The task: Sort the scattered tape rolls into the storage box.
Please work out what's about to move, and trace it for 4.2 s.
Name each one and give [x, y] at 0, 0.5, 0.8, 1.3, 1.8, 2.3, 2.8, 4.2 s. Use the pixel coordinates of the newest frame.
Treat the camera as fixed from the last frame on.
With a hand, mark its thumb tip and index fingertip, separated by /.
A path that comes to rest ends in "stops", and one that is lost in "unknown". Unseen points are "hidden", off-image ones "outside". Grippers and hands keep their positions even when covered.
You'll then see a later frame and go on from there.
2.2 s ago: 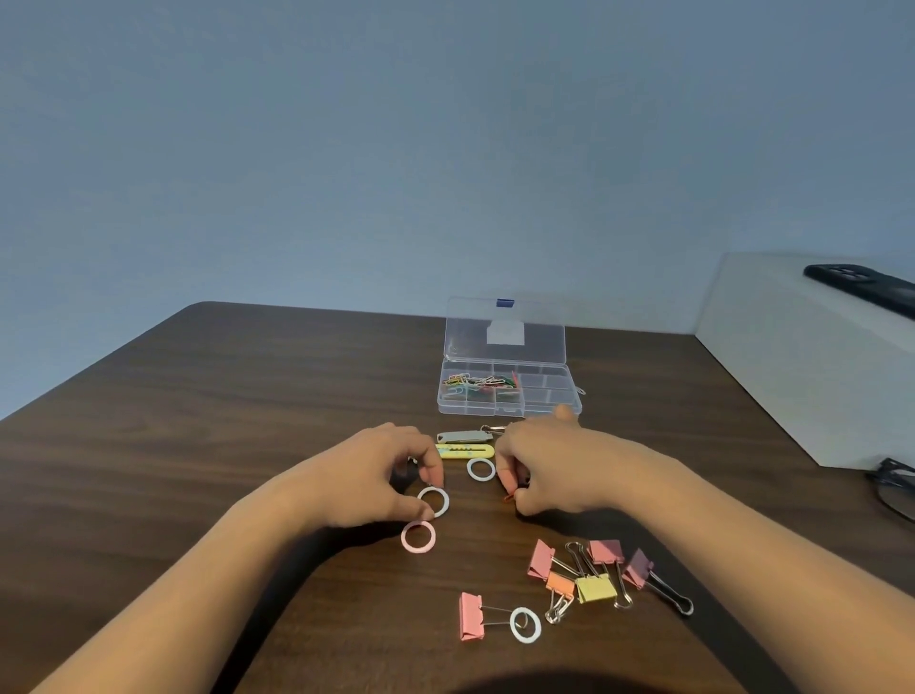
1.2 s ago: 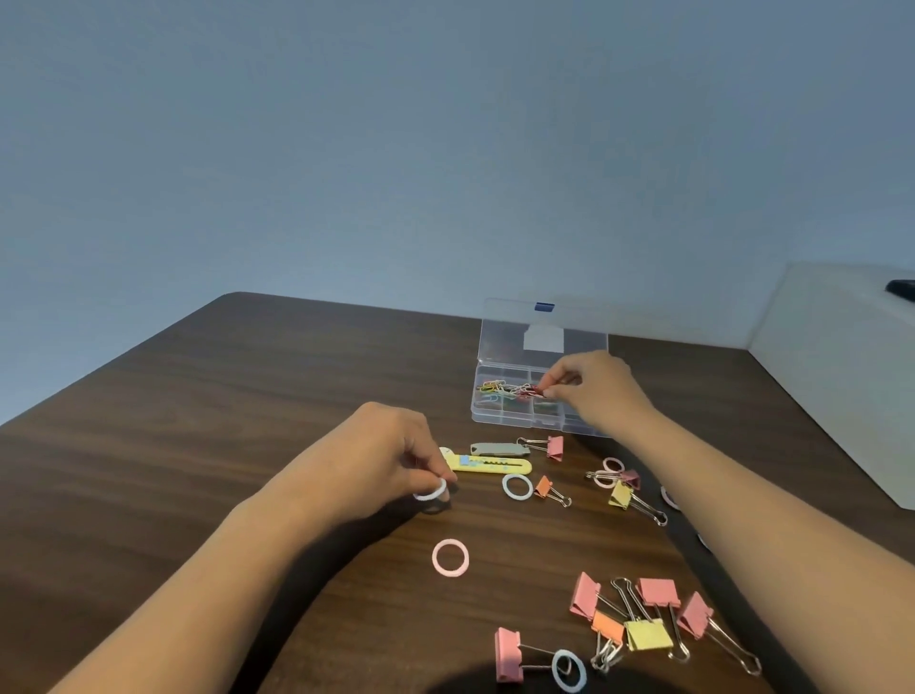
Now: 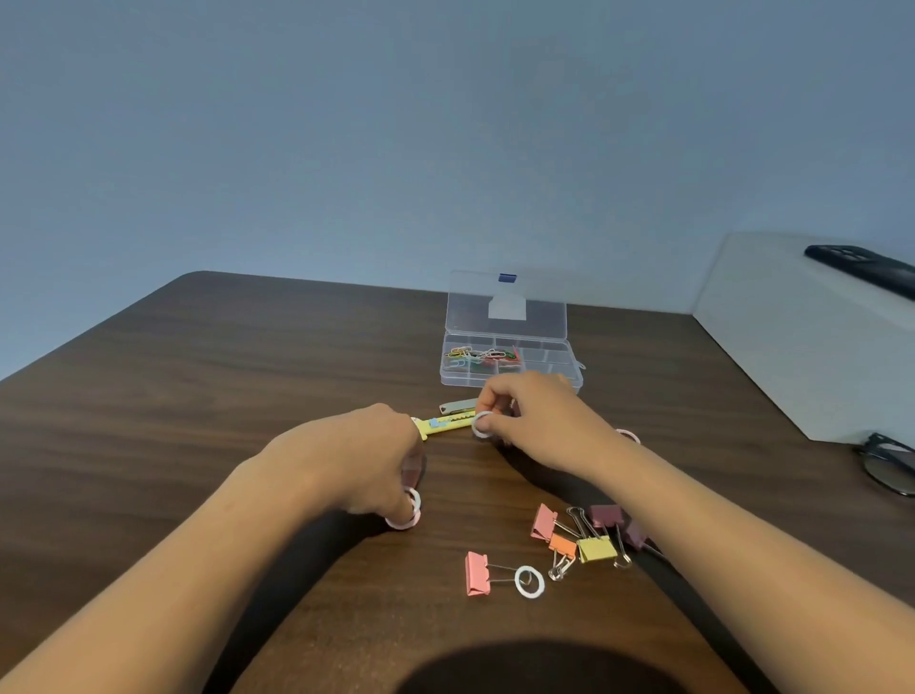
pale blue tape roll: [410, 502] [453, 502] [502, 472] [516, 433] [549, 467] [559, 467] [578, 476] [602, 468]
pink tape roll: [405, 515] [456, 507] [504, 477] [520, 435] [553, 468] [563, 468] [582, 478] [604, 471]
pale blue tape roll: [483, 425] [597, 451] [639, 430] [638, 450] [642, 464] [640, 473] [645, 461] [675, 477]
pink tape roll: [628, 438] [628, 438] [628, 438] [624, 445] [638, 467] [638, 477] [632, 478] [604, 474]
left hand: [416, 510]/[415, 487] [465, 502]/[460, 496] [504, 463]/[508, 460] [539, 425]/[548, 423] [568, 462]/[584, 458] [574, 452]/[617, 439] [596, 459]/[628, 452] [609, 460]/[620, 458]
right hand: [471, 418]/[473, 420] [585, 440]/[575, 445] [628, 420]/[615, 422] [623, 445]/[620, 435] [639, 455]/[640, 457] [633, 470]/[640, 470] [641, 461]/[643, 455] [670, 483]/[665, 471]

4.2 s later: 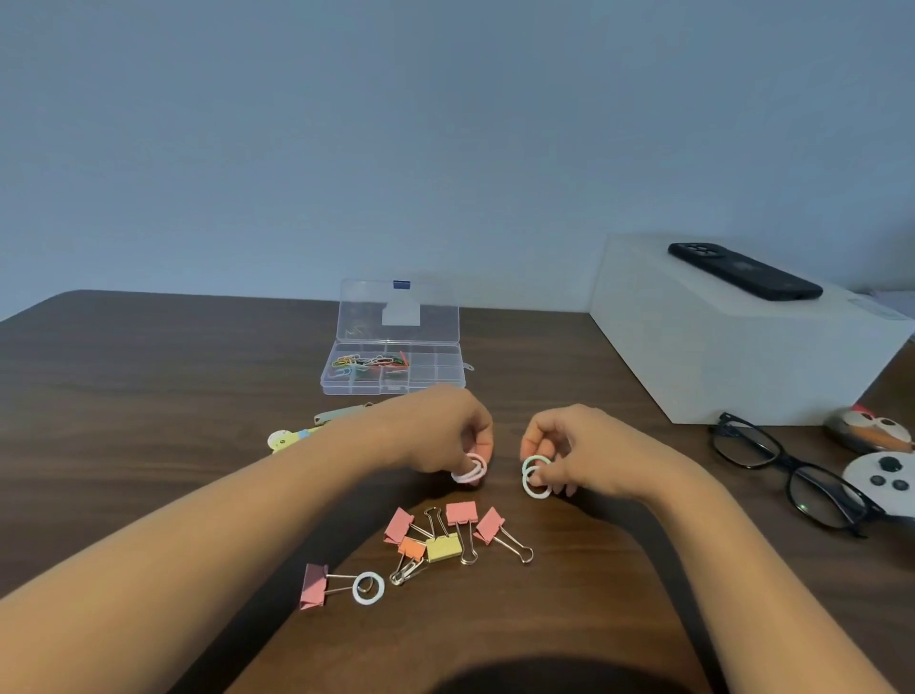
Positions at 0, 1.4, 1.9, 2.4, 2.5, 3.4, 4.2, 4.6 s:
pale blue tape roll: [469, 467] [364, 378] [366, 382] [366, 382] hidden hidden hidden hidden
pink tape roll: [469, 469] [365, 379] [365, 383] hidden hidden hidden hidden hidden
pale blue tape roll: [536, 469] [388, 356] [371, 362] [367, 370] [366, 372] hidden hidden hidden
pink tape roll: [469, 472] [364, 381] [365, 381] hidden hidden hidden hidden hidden
mint tape roll: [536, 484] [367, 349] [355, 359] [357, 372] [358, 377] stops
orange binder clip: [412, 548] [412, 548] [412, 548] [412, 548] [412, 548] [412, 548] [417, 540] [432, 503]
pink binder clip: [399, 525] [399, 525] [399, 525] [399, 525] [399, 525] [398, 533] [350, 501] hidden
yellow binder clip: [443, 547] [443, 547] [443, 547] [443, 547] [443, 547] [443, 547] [460, 511] [467, 495]
left hand: [475, 458]/[485, 455] [372, 369]/[378, 367] [357, 346]/[358, 348] [361, 357]/[359, 358] [364, 365]/[361, 364] [412, 515]/[433, 502] [380, 538]/[380, 516] [362, 562]/[378, 525]
right hand: [532, 476]/[526, 465] [389, 347]/[385, 347] [363, 359]/[369, 357] [368, 365]/[370, 364] [366, 366]/[367, 372] [429, 519]/[422, 501] [410, 542]/[384, 526] [419, 498]/[408, 493]

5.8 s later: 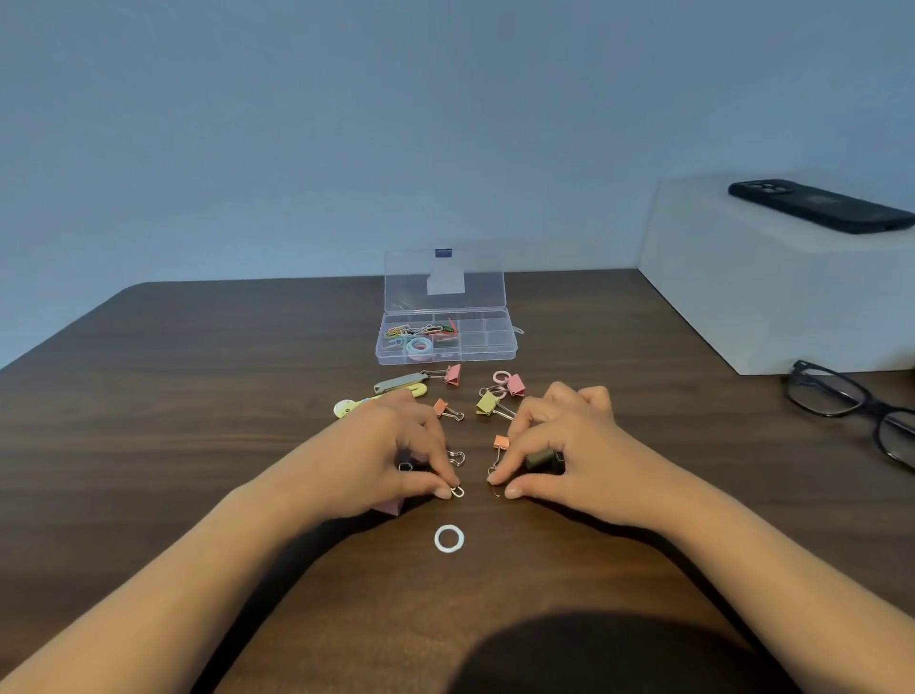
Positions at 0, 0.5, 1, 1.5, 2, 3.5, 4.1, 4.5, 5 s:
small pink tape roll: [495, 392] [495, 392] [495, 392] [495, 392] [495, 392] [495, 392] [494, 393] [477, 400] [454, 411]
white paper clip: [456, 491] [449, 495] [438, 494] [429, 428] [419, 362] hidden hidden hidden hidden
dark paper clip: [499, 494] [490, 486] [487, 488] [476, 472] [456, 368] hidden hidden hidden hidden
left hand: [458, 489]/[465, 480] [461, 491]/[461, 488] [444, 480]/[451, 476] [433, 418]/[435, 422] [418, 361]/[421, 357] [489, 377]/[514, 370] [498, 388]/[504, 372] [493, 378]/[494, 379] [465, 407]/[473, 410]
right hand: [491, 487]/[479, 475] [485, 475]/[493, 465] [481, 470]/[487, 470] [473, 453]/[478, 459] [455, 358]/[451, 363] [523, 364]/[508, 362] [503, 369]/[502, 357] [497, 370]/[496, 362] [491, 386]/[496, 382]

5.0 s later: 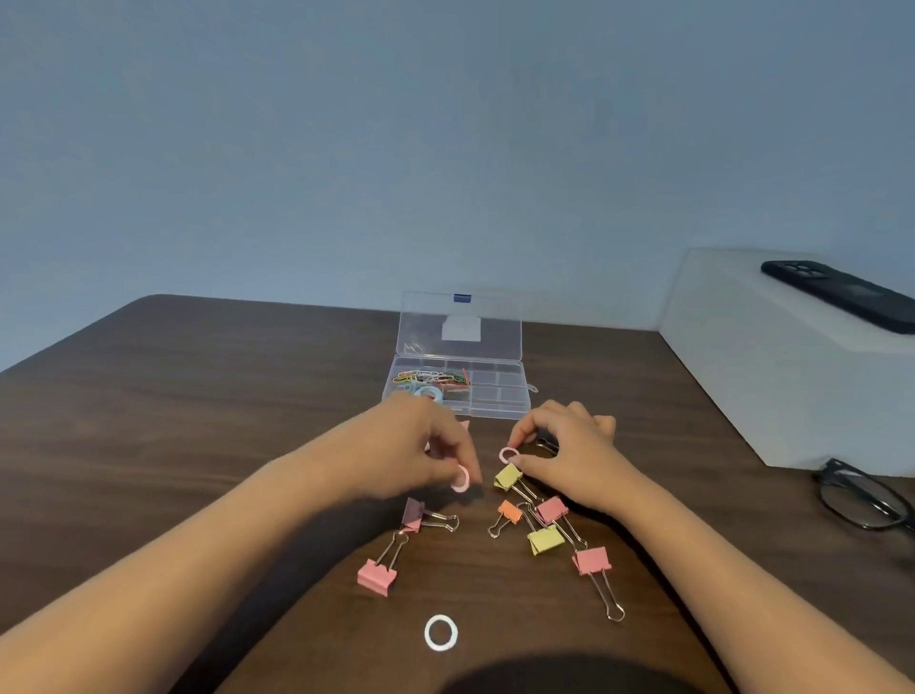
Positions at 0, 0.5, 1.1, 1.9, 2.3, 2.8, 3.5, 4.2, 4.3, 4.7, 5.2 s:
white tape roll: [440, 632] [440, 632] [429, 570] [440, 548] [446, 548] [458, 533] [411, 379] [405, 388] [405, 390] [399, 399] [399, 399]
small pink tape roll: [509, 455] [517, 456] [519, 449] [525, 432] [525, 433] [525, 434] [484, 392] [412, 376] [410, 380] [399, 390] [399, 399]
small pink tape roll: [460, 478] [432, 617] [425, 570] [435, 523] [433, 545] [449, 535] [410, 379] [405, 386] [405, 388] [399, 399] [399, 399]
left hand: [473, 476]/[482, 480] [451, 611]/[469, 594] [440, 548]/[428, 542] [448, 519]/[451, 517] [448, 544]/[462, 532] [460, 534]/[465, 530] [412, 372]/[411, 370] [401, 376]/[405, 376] [401, 376]/[406, 375] [380, 363]/[393, 369] [378, 366]/[395, 375]
right hand: [502, 448]/[507, 445] [506, 452]/[520, 450] [508, 443]/[521, 442] [517, 429]/[527, 431] [517, 429]/[528, 431] [519, 431]/[528, 432] [473, 385]/[484, 386] [406, 363]/[413, 364] [404, 363]/[412, 365] [386, 373]/[402, 369] [410, 374]/[399, 381]

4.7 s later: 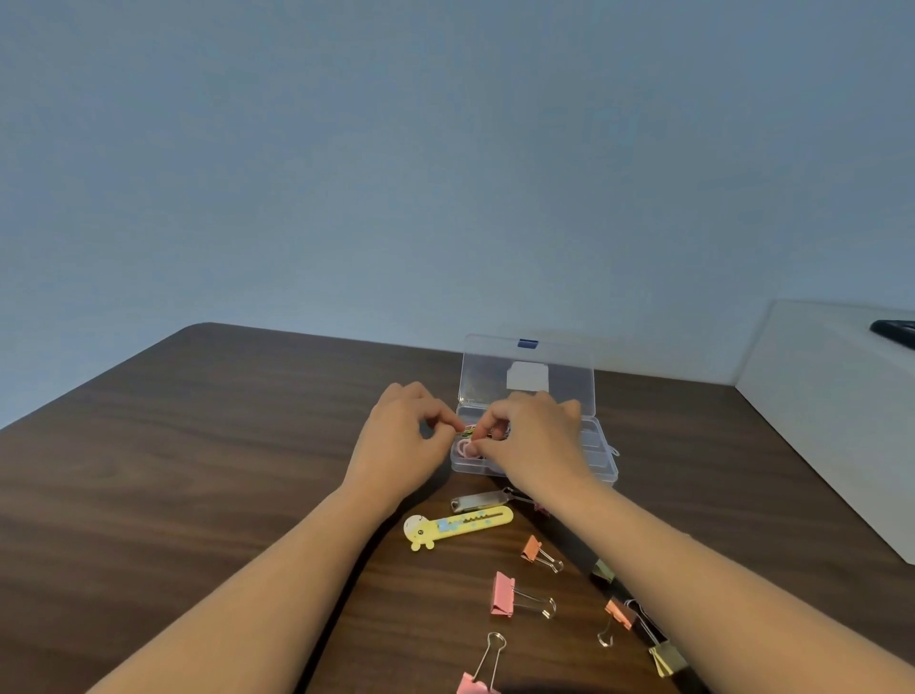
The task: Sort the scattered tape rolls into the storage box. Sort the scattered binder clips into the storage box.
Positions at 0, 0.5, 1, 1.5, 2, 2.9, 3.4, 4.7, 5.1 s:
orange binder clip: [533, 550] [533, 550] [533, 550] [535, 550] [575, 522] [629, 509] [633, 481] [542, 442] [543, 440]
orange binder clip: [620, 614] [620, 614] [620, 614] [620, 614] [620, 614] [588, 578] [551, 454] [532, 440] [531, 440]
left hand: [450, 417]/[465, 424] [448, 420]/[467, 432] [456, 423]/[467, 403] [530, 570]/[534, 544] [545, 567]/[545, 555] [617, 594]/[606, 570] [554, 464]/[563, 446] [535, 444]/[541, 427] [534, 436]/[541, 423]
right hand: [456, 428]/[473, 424] [483, 431]/[470, 438] [526, 440]/[512, 442] [545, 549]/[528, 508] [568, 517]/[563, 505] [631, 513]/[623, 493] [626, 490]/[634, 478] [541, 424]/[545, 429] [544, 423]/[553, 430]

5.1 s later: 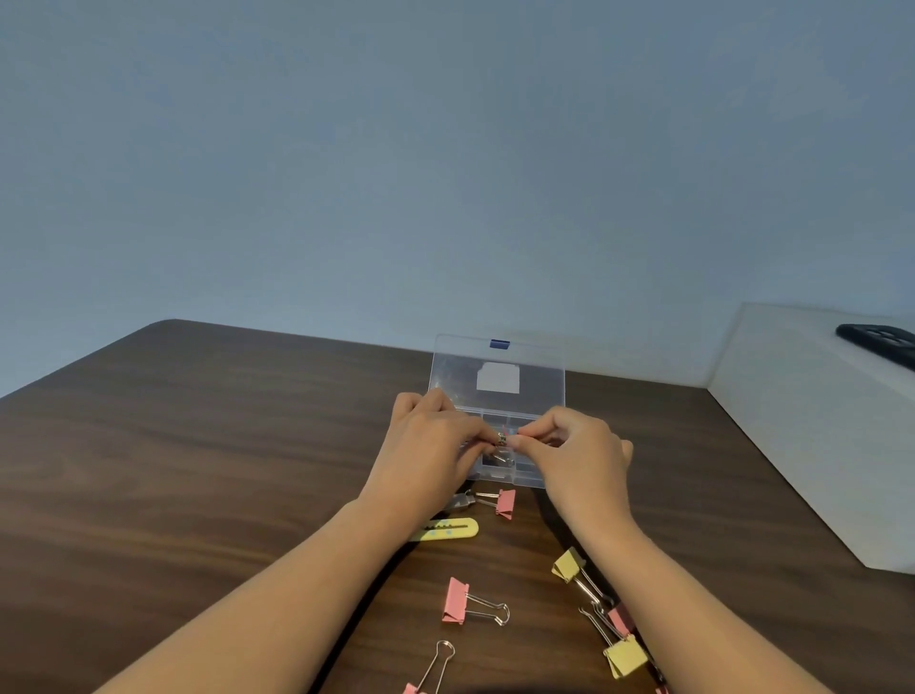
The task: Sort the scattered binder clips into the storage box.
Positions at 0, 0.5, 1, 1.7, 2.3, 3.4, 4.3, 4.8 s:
small pink binder clip: [505, 502] [505, 502] [505, 502] [527, 527] [577, 444] [580, 467] [572, 470] [579, 483]
pink binder clip: [456, 601] [456, 601] [456, 601] [460, 596] [463, 553] [531, 458] [534, 468] [533, 481]
left hand: [498, 438]/[506, 425] [498, 444]/[507, 435] [492, 424]/[502, 414] [476, 611]/[489, 569] [476, 567]/[483, 533] [551, 468]/[540, 434] [552, 468]/[539, 460] [563, 481]/[563, 450]
right hand: [509, 424]/[518, 432] [498, 439]/[504, 446] [501, 460]/[499, 460] [511, 532]/[517, 513] [572, 443]/[570, 434] [572, 458]/[570, 457] [574, 452]/[563, 463] [604, 435]/[592, 439]

